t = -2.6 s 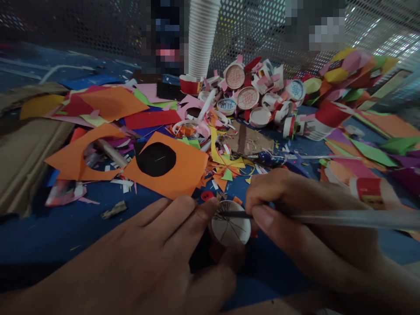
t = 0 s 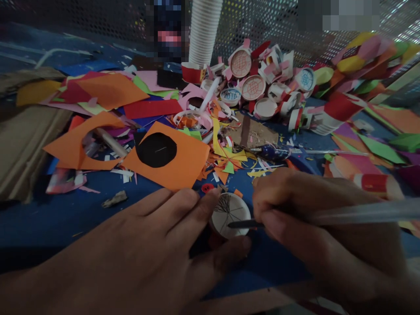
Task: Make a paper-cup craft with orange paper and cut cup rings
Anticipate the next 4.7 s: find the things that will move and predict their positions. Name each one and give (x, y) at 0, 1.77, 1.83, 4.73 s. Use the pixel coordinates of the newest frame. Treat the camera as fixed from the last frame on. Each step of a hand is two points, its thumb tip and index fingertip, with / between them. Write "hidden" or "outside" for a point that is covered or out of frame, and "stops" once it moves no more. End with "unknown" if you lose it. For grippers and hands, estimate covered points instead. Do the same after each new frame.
clear pen with black grip: (341, 215) (330, 205) stops
left hand: (219, 277)/(244, 237) (219, 295)/(245, 236) (221, 288)/(248, 234) (219, 295)/(247, 238)
right hand: (263, 210)/(268, 231) (263, 200)/(266, 228) (262, 192)/(266, 219) (258, 194)/(261, 218)

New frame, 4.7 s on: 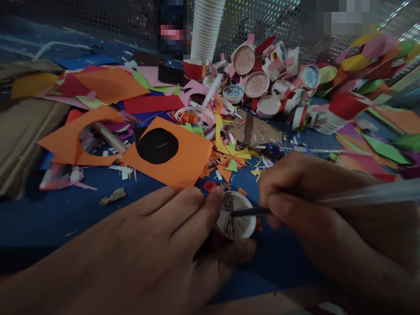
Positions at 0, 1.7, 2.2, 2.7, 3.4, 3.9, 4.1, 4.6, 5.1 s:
clear pen with black grip: (348, 199) (348, 200) (349, 202) (350, 203) (352, 193) (357, 191) (362, 201) (349, 195) (353, 201)
left hand: (223, 299)/(252, 238) (224, 301)/(243, 245) unknown
right hand: (265, 191)/(269, 216) (268, 199)/(275, 229) (267, 196)/(275, 234) (269, 204)/(282, 237) (269, 196)/(282, 231) (272, 188)/(274, 217) (274, 200)/(285, 229) (274, 195)/(274, 219) (280, 199)/(277, 218)

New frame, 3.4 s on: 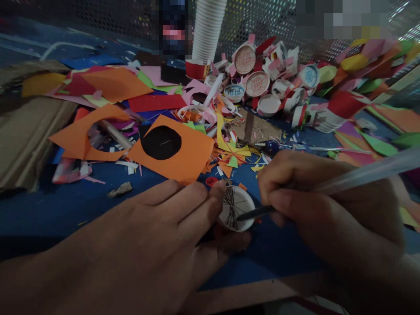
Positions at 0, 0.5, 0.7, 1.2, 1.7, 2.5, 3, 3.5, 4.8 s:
clear pen with black grip: (341, 182) (347, 181) (350, 189) (339, 185) (342, 190) (354, 225) (352, 231) (365, 233) (344, 198)
left hand: (217, 307)/(239, 236) (218, 313)/(239, 235) (210, 311)/(245, 235) outside/(236, 238) (208, 310)/(235, 234) (244, 231)/(243, 193) (237, 229)/(242, 193) (236, 228)/(243, 192) (230, 229)/(229, 201)
right hand: (267, 188)/(278, 219) (270, 181)/(272, 207) (271, 192)/(281, 217) (272, 187)/(272, 208) (277, 191)/(273, 208) (273, 208)/(271, 217) (277, 213)/(270, 223) (284, 217)/(278, 231) (273, 200)/(271, 222)

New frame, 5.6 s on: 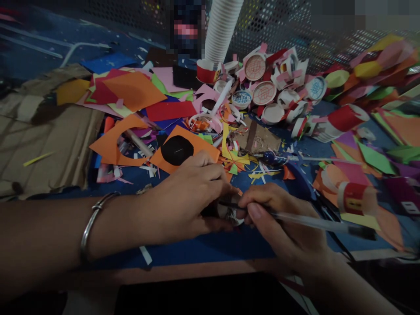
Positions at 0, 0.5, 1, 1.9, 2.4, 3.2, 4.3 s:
clear pen with black grip: (295, 219) (298, 245) (309, 233) (319, 214) (325, 236) (328, 240) (322, 226)
left hand: (236, 226)/(230, 206) (231, 226)/(232, 198) (233, 229)/(234, 200) (231, 229)/(229, 198) (227, 231)/(249, 193) (219, 217)/(251, 191) (218, 217)/(249, 196)
right hand: (247, 206)/(242, 212) (256, 210)/(246, 216) (259, 209)/(262, 230) (285, 196)/(273, 199) (288, 214)/(278, 207) (280, 222)/(264, 233) (265, 209)/(261, 231)

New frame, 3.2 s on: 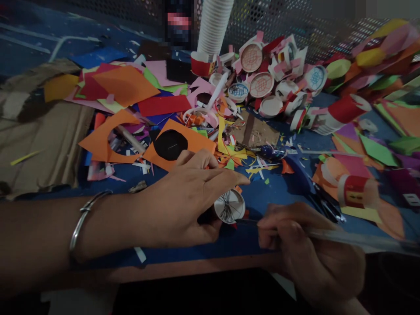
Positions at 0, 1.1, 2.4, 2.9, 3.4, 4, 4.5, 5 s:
clear pen with black grip: (325, 234) (318, 220) (312, 226) (310, 226) (328, 231) (256, 221) (308, 240) (322, 236)
left hand: (214, 213)/(246, 186) (213, 214)/(244, 191) (214, 215)/(242, 195) (212, 215)/(241, 195) (214, 217)/(240, 188) (198, 186)/(232, 164) (225, 220)/(227, 187) (232, 225)/(231, 189)
right hand: (275, 217)/(259, 228) (260, 204)/(257, 226) (253, 211)/(245, 229) (249, 211)/(243, 227) (280, 206)/(259, 209) (225, 217)/(235, 197) (267, 214)/(255, 200) (283, 212)/(255, 215)

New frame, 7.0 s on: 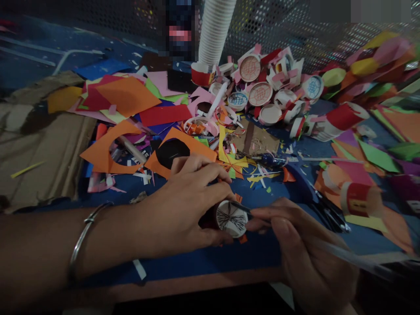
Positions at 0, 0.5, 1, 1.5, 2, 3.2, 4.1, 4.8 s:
clear pen with black grip: (314, 241) (315, 242) (314, 247) (317, 249) (320, 253) (318, 255) (312, 261) (315, 267)
right hand: (270, 219)/(251, 217) (270, 219)/(253, 215) (274, 220)/(256, 219) (273, 223)/(254, 220) (274, 225)/(255, 224) (274, 230)/(254, 229) (274, 230)/(254, 225) (275, 233)/(257, 224)

